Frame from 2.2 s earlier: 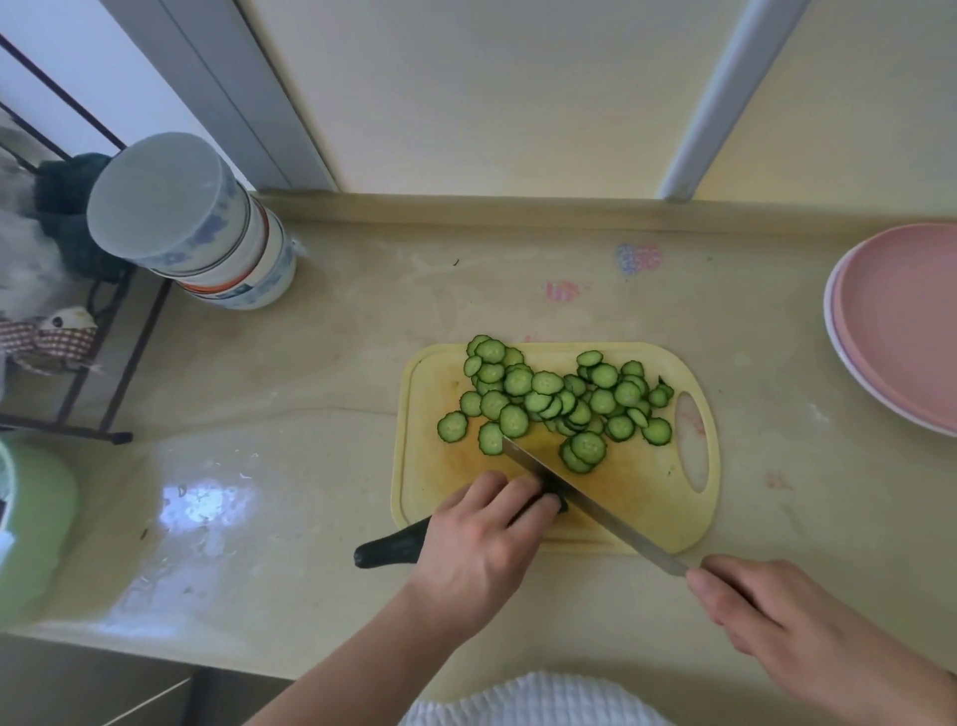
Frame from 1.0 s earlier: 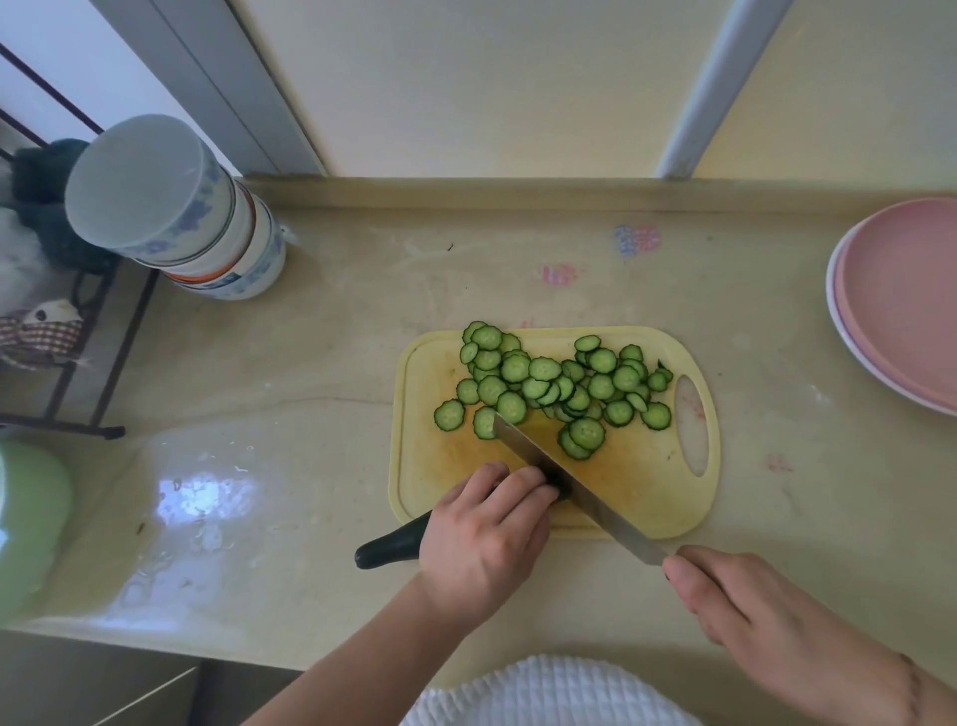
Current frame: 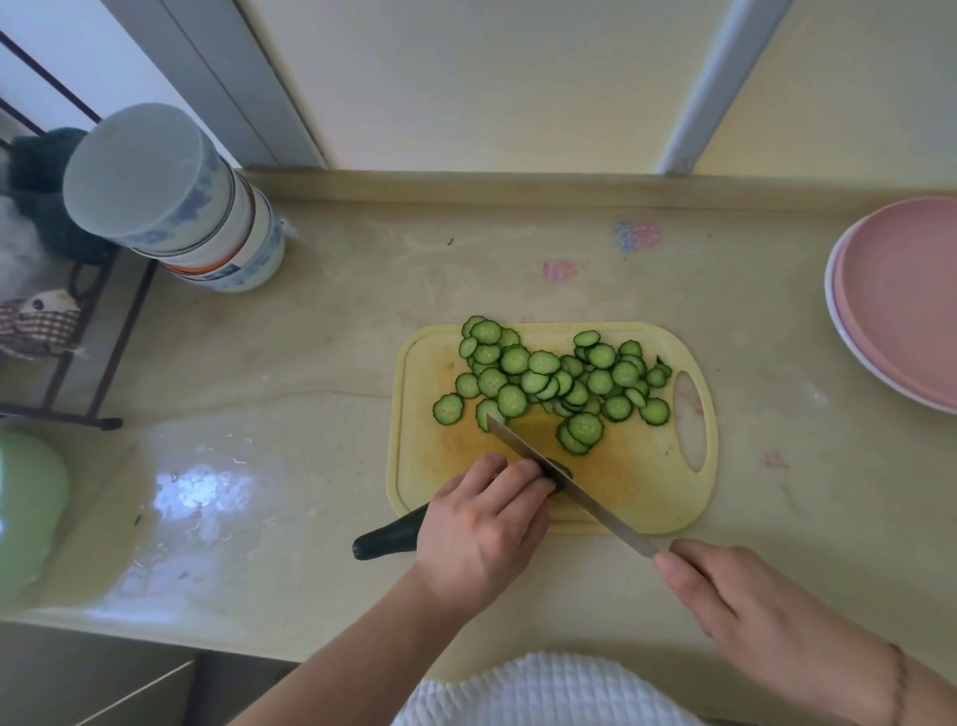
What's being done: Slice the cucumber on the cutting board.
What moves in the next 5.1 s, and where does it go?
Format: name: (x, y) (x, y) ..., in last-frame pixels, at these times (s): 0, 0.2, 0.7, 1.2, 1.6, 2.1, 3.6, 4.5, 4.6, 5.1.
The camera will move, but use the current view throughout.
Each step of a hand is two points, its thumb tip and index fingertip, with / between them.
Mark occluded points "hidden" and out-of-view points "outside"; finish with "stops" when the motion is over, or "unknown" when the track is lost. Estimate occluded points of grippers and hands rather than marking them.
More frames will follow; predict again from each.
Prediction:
cleaver with wooden handle: (589, 503) (588, 496) (609, 508) (587, 501) (604, 504) (596, 508) (586, 502) (591, 506) (592, 501) (581, 503)
left hand: (540, 488)/(546, 480) (540, 486)/(543, 478) (540, 487)/(541, 481) (540, 486)/(542, 482) (534, 488)/(540, 485) (535, 488)/(538, 489) (531, 487)/(534, 492) (531, 489)/(535, 492) (531, 487)/(535, 494) (526, 486)/(529, 498)
right hand: (667, 553)/(710, 599) (666, 545)/(705, 591) (704, 577)/(730, 606) (660, 550)/(700, 600) (692, 575)/(731, 602) (674, 563)/(713, 605) (666, 552)/(710, 599) (673, 554)/(723, 600) (679, 551)/(720, 595) (665, 558)/(703, 599)

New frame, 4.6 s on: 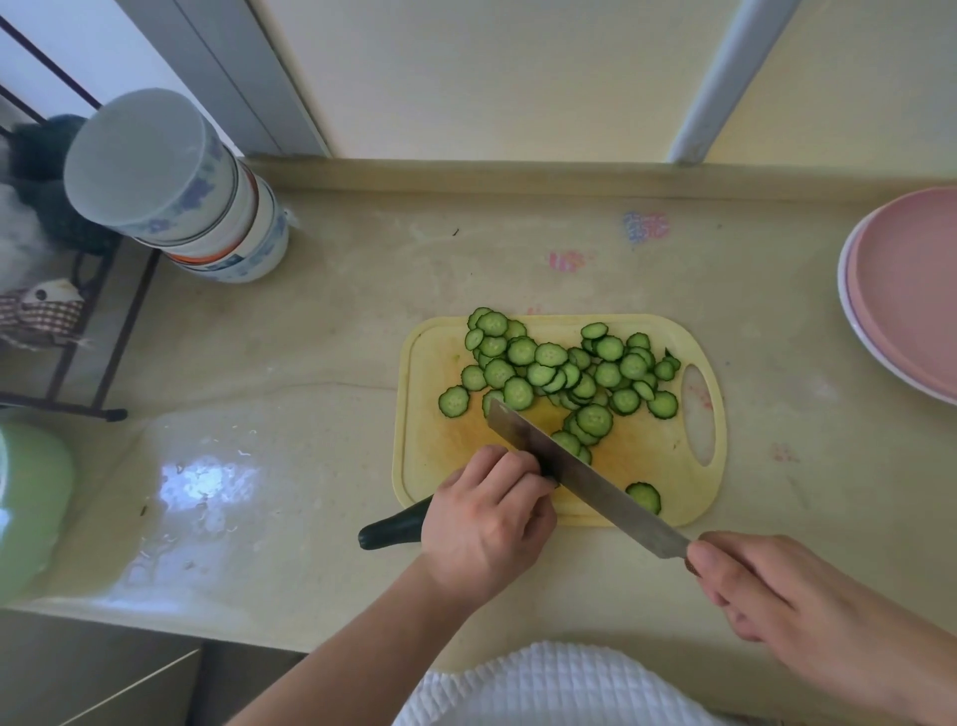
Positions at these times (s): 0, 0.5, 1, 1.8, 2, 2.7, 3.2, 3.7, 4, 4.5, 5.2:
cleaver with wooden handle: (601, 494) (590, 496) (574, 481) (575, 491) (557, 481) (581, 487) (578, 491) (555, 479) stops
right hand: (690, 545)/(730, 589) (676, 552)/(713, 593) (647, 531)/(693, 579) (654, 541)/(692, 589) (627, 524)/(666, 575) (667, 541)/(713, 580) (661, 551)/(710, 595) (629, 515)/(667, 567) (651, 536)/(698, 583) stops

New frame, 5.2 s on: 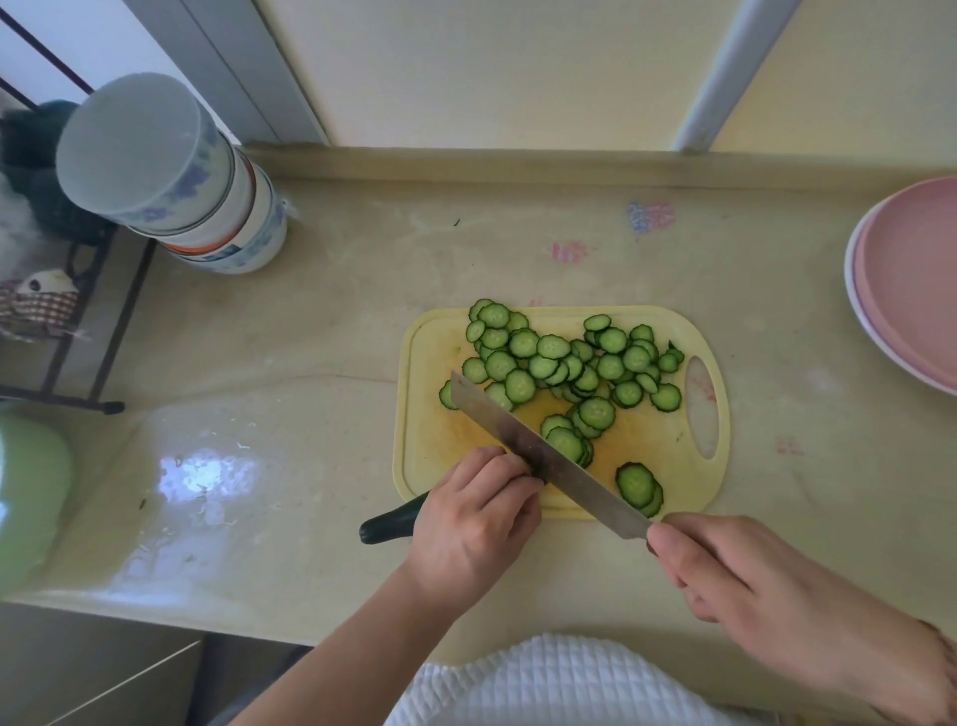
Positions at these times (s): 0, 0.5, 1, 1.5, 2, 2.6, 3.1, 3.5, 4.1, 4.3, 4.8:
cleaver with wooden handle: (565, 472) (554, 473) (558, 459) (563, 474) (533, 462) (546, 463) (523, 460) (531, 455) (543, 470) (529, 466) (553, 441)
right hand: (651, 533)/(697, 577) (630, 528)/(674, 580) (630, 507)/(670, 559) (645, 534)/(686, 581) (599, 505)/(632, 559) (629, 521)/(673, 569) (592, 511)/(630, 562) (598, 502)/(640, 553) (622, 530)/(669, 578) (601, 519)/(643, 572) (627, 498)/(658, 551)

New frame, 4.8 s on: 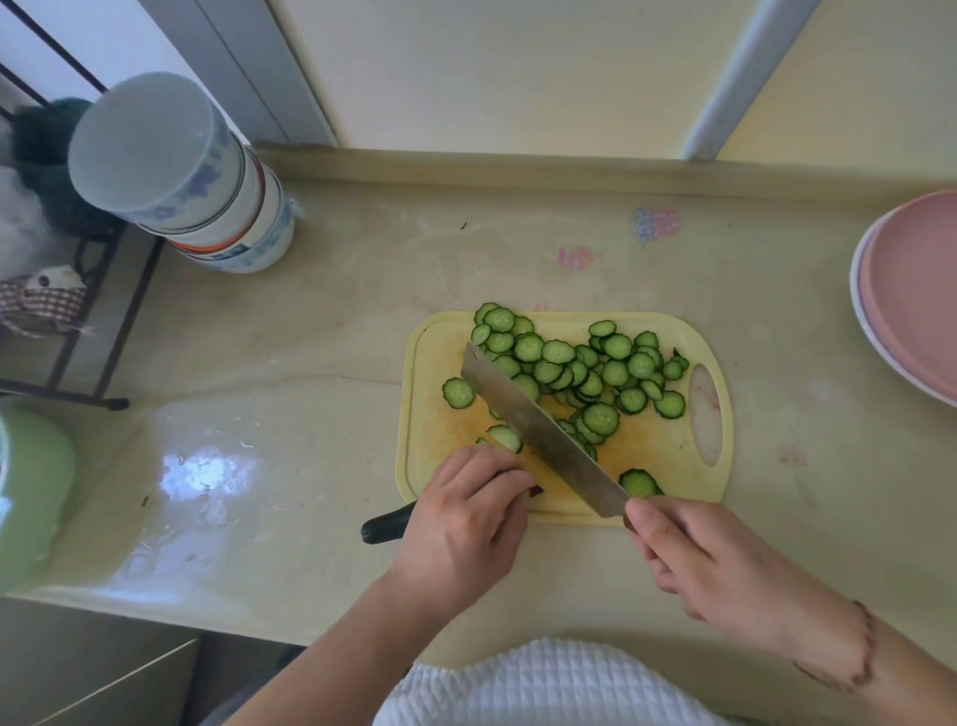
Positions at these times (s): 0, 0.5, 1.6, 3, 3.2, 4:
cleaver with wooden handle: (558, 446) (583, 440) (577, 438) (558, 497) (557, 499) (534, 424)
dark green cucumber: (447, 510) (459, 498) (459, 498) (450, 503) (449, 504) (450, 487)
round cucumber slice: (502, 439) (504, 443) (498, 434) (463, 382) (463, 382) hidden
left hand: (516, 484)/(525, 482) (480, 454)/(512, 423) (491, 431)/(503, 423) (512, 488)/(526, 474) (514, 488)/(527, 475) (630, 485)/(641, 430)
right hand: (631, 505)/(661, 559) (661, 513)/(682, 565) (650, 507)/(670, 560) (645, 577)/(681, 613) (647, 577)/(684, 612) (622, 503)/(665, 506)

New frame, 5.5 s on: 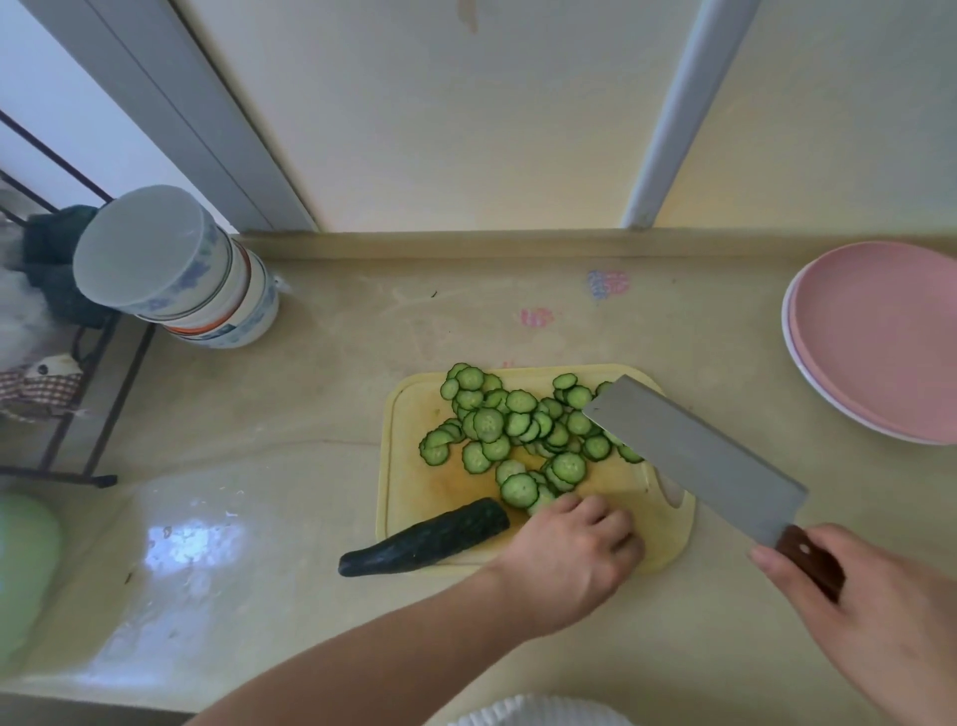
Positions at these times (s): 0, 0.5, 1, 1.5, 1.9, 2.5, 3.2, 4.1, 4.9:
left hand: (617, 559)/(621, 544) (605, 575)/(617, 549) (569, 527)/(588, 468) (544, 515)/(544, 463) (531, 482)/(523, 464) (529, 505)/(544, 455) (513, 462)/(507, 441) (547, 524)/(566, 482) (544, 493)/(560, 494)
right hand: (766, 552)/(810, 574) (776, 542)/(821, 566) (771, 544)/(813, 567) (772, 548)/(814, 568) (776, 542)/(825, 567) (754, 548)/(805, 579) (758, 548)/(806, 576) (781, 546)/(819, 568) (786, 545)/(827, 572)

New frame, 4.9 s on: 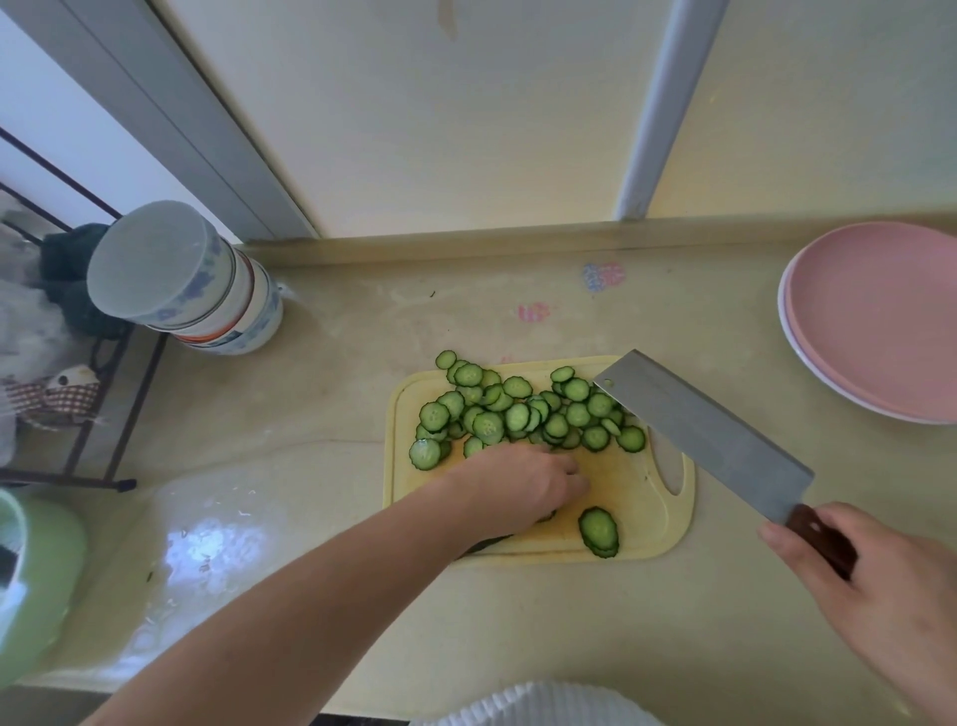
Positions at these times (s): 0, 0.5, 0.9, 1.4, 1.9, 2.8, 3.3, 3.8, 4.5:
cleaver with wooden handle: (715, 443) (715, 443) (718, 449) (717, 453) (726, 452) (722, 444) (666, 469) (600, 535) (615, 515)
dark green cucumber: (440, 542) (440, 542) (440, 542) (440, 542) (440, 542) (440, 542) (440, 542) (476, 544) (520, 538)
small stack of oval cucumber slices: (598, 531) (598, 531) (598, 531) (598, 531) (598, 531) (453, 404) (443, 404) stops
oval cucumber slice: (550, 506) (428, 403) (403, 379) stops
left hand: (544, 484)/(560, 485) (440, 407)/(455, 403) (467, 440)/(491, 413) (518, 457)/(532, 454) (470, 408)/(473, 402) (464, 391)/(466, 384) (456, 440)/(446, 437) (536, 528)/(533, 509) (585, 519)/(581, 507)
right hand: (779, 525)/(824, 552) (780, 529)/(828, 558) (787, 534)/(834, 565) (785, 537)/(826, 554) (797, 536)/(843, 565) (794, 534)/(833, 547) (731, 565)/(782, 615) (672, 586)/(732, 622) (683, 553)/(739, 598)

